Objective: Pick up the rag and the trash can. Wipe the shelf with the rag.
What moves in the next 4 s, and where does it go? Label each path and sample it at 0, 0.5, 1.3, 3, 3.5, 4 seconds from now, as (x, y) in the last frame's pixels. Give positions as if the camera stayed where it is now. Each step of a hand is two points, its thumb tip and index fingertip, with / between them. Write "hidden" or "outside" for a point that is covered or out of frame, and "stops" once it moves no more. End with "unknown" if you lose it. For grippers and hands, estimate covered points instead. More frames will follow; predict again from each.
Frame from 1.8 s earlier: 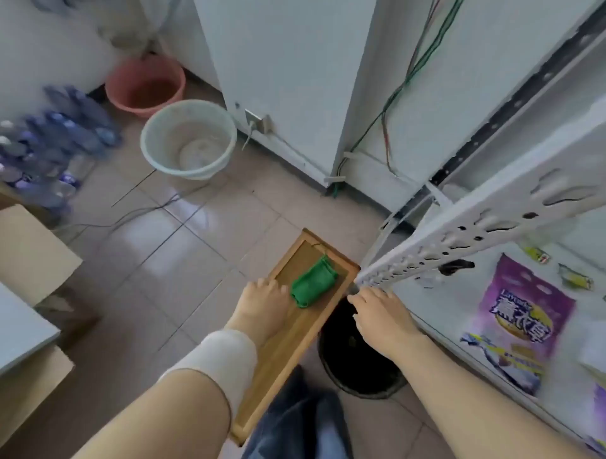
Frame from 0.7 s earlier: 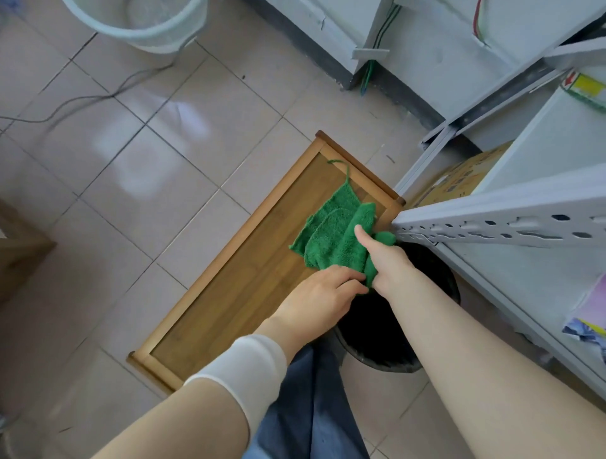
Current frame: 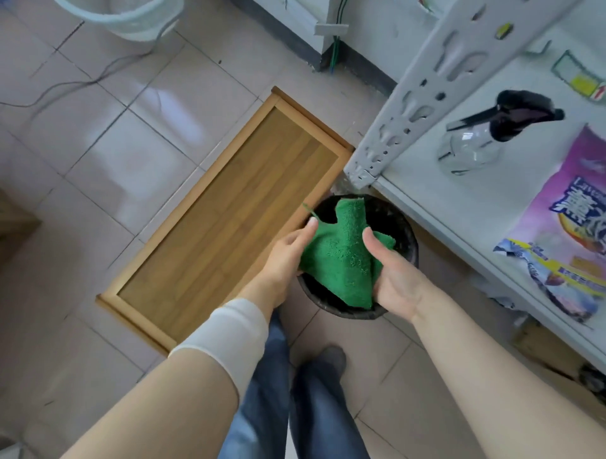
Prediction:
green rag: (345, 254) (398, 301) (410, 304) hidden hidden hidden
left hand: (321, 220)/(330, 232) (327, 277)/(307, 270) (313, 265)/(308, 259) unknown
right hand: (357, 230)/(332, 234) (410, 295)/(403, 289) (423, 297)/(407, 285) unknown

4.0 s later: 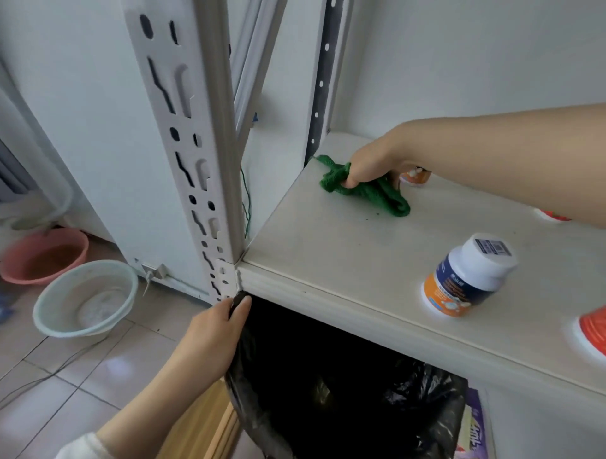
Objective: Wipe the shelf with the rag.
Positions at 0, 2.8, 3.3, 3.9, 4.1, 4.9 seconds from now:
green rag: (367, 189) (548, 247) (538, 289) outside outside (538, 306)
trash can with black liner: (343, 386) (449, 439) (453, 458) outside outside outside
white pill bottle with navy and orange label: (468, 276) (468, 276) (468, 276) (454, 271) (446, 268) (446, 268)
left hand: (244, 286)/(242, 317) (350, 329)/(357, 352) (360, 329)/(356, 346) (361, 330)/(356, 351) (361, 330)/(355, 352) (362, 335)/(352, 359)
right hand: (352, 188)/(358, 189) (485, 231)/(470, 214) (473, 247)/(474, 232) (445, 299)/(450, 249) (463, 277)/(453, 224) (472, 259)/(470, 240)

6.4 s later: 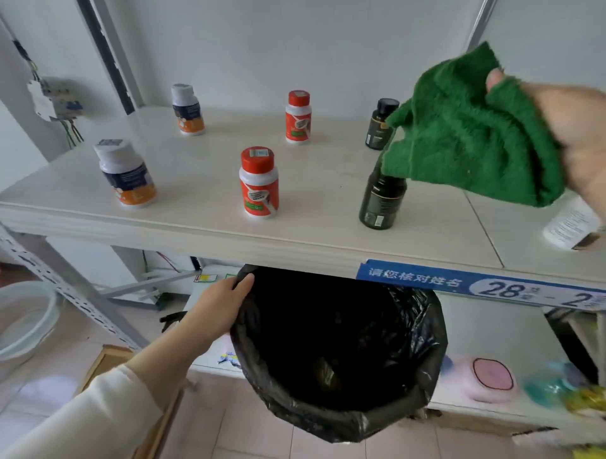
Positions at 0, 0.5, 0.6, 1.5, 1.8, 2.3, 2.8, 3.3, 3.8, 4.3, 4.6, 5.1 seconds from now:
green rag: (469, 137) (410, 166) (382, 154) (332, 141) (316, 146) (296, 144) (341, 161) (427, 190) (467, 236) (523, 191) (470, 142) (441, 169)
trash can with black liner: (337, 352) (335, 330) (333, 323) (324, 297) (324, 297) (324, 300) (344, 328) (350, 346) (382, 353) (405, 354) (407, 353) (408, 336)
left hand: (250, 270)/(253, 288) (248, 263)/(252, 282) (248, 265)/(252, 283) (247, 264)/(251, 266) (249, 264)/(254, 268) (247, 264)/(256, 272) (254, 264)/(263, 276) (269, 266)/(275, 284) (297, 271)/(299, 289) (318, 277)/(315, 296) (314, 273)/(316, 291) (316, 275)/(322, 291)
right hand: (490, 66)/(449, 87) (399, 145)/(398, 151) (378, 153)/(372, 154) (331, 132)/(334, 127) (317, 151)/(309, 148) (284, 161)/(272, 161) (338, 163)/(331, 166) (395, 170)/(394, 182) (430, 204)/(422, 216) (510, 135)/(500, 153) (473, 103)/(463, 115) (402, 170)/(395, 159)

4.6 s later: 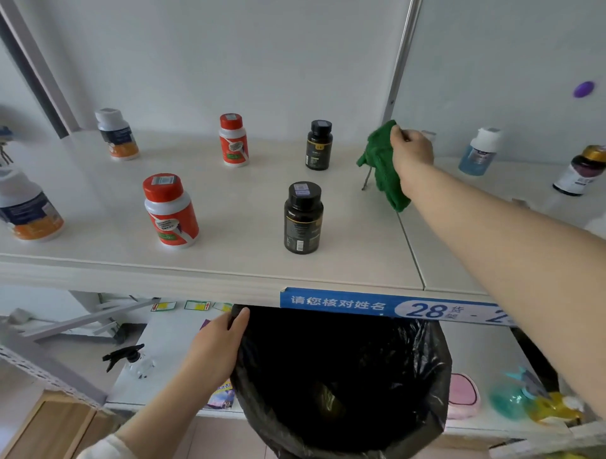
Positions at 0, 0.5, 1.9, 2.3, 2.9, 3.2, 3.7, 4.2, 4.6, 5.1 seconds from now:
green rag: (383, 163) (349, 196) outside (514, 205) (422, 205) (421, 209) (428, 218) (410, 222) (422, 273) (605, 402)
trash can with black liner: (339, 383) (341, 365) (463, 383) (447, 366) (434, 352) (439, 358) (466, 378) (458, 398) (444, 404) outside
left hand: (242, 302)/(247, 321) (244, 305)/(252, 321) (371, 316)/(377, 326) (362, 327)/(362, 326) (350, 319)/(357, 311) (354, 320)/(364, 324) (356, 305)/(359, 318) (350, 307)/(349, 318) (352, 310)/(347, 321) (438, 355)/(428, 367)
right hand: (394, 124)/(390, 135) (336, 190)/(331, 179) outside/(601, 94) (507, 190)/(496, 182) (405, 202)/(382, 182) (420, 216)/(384, 197) (402, 207)/(381, 183) (405, 229)/(382, 202) (414, 278)/(397, 245) (591, 366)/(574, 341)

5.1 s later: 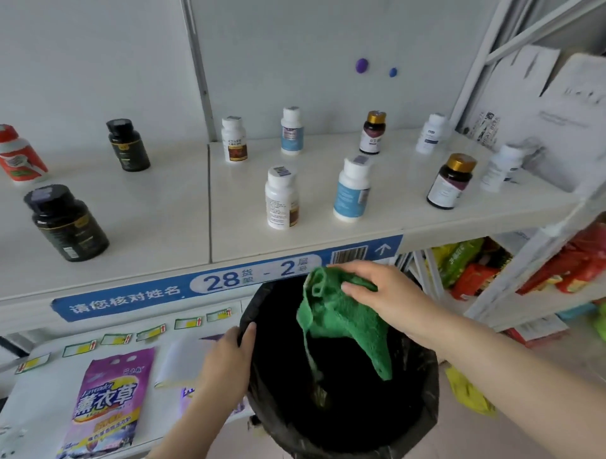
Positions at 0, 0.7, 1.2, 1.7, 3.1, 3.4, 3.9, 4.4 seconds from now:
green rag: (343, 312) (600, 260) (578, 141) (451, 139) (503, 179) (528, 192) (509, 175) (567, 213)
trash can with black liner: (339, 374) (534, 322) (525, 283) (488, 264) (534, 273) (536, 278) stops
left hand: (251, 318)/(252, 331) (443, 275)/(445, 294) (443, 245)/(445, 254) (417, 268)/(419, 251) (459, 243)/(466, 253) (459, 242)/(473, 252) (455, 242)/(466, 252) (458, 241)/(467, 254)
right hand: (336, 287)/(319, 272) (599, 237)/(597, 226) (592, 119)/(588, 107) (449, 123)/(442, 118) (494, 172)/(479, 172) (519, 185)/(510, 186) (505, 164)/(489, 159) (549, 204)/(541, 205)

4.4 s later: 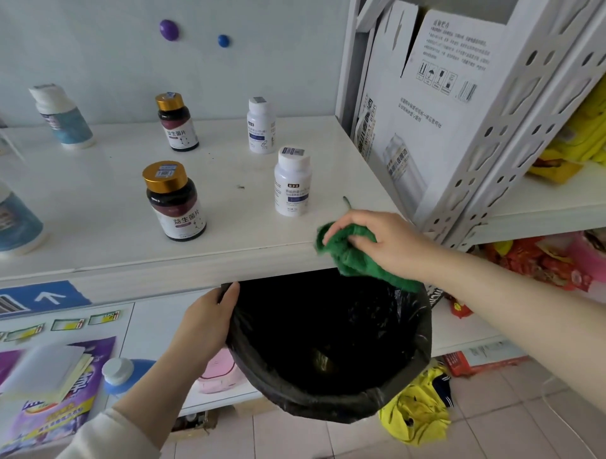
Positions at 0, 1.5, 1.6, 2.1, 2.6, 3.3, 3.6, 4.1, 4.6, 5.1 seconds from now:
green rag: (360, 256) (230, 156) (230, 158) (234, 174) (131, 162) (42, 169) (69, 183) (185, 175) (219, 166) (242, 187)
trash can with black liner: (328, 343) (234, 317) (228, 319) (227, 315) (175, 327) (164, 322) (167, 325) (208, 321) (236, 317) (257, 325)
left hand: (234, 278)/(242, 298) (129, 305)/(138, 313) (127, 306)/(139, 319) (124, 302)/(139, 307) (107, 305)/(121, 307) (104, 301)/(116, 312) (104, 302)/(115, 312) (114, 303)/(129, 313) (130, 306)/(145, 315) (141, 301)/(157, 310)
right hand: (345, 238)/(321, 241) (194, 133)/(193, 124) (200, 150)/(194, 135) (216, 176)/(189, 178) (109, 151)/(81, 140) (23, 165)/outside (67, 187)/(21, 203) (211, 182)/(194, 193) (219, 165)/(194, 171) (265, 171)/(255, 192)

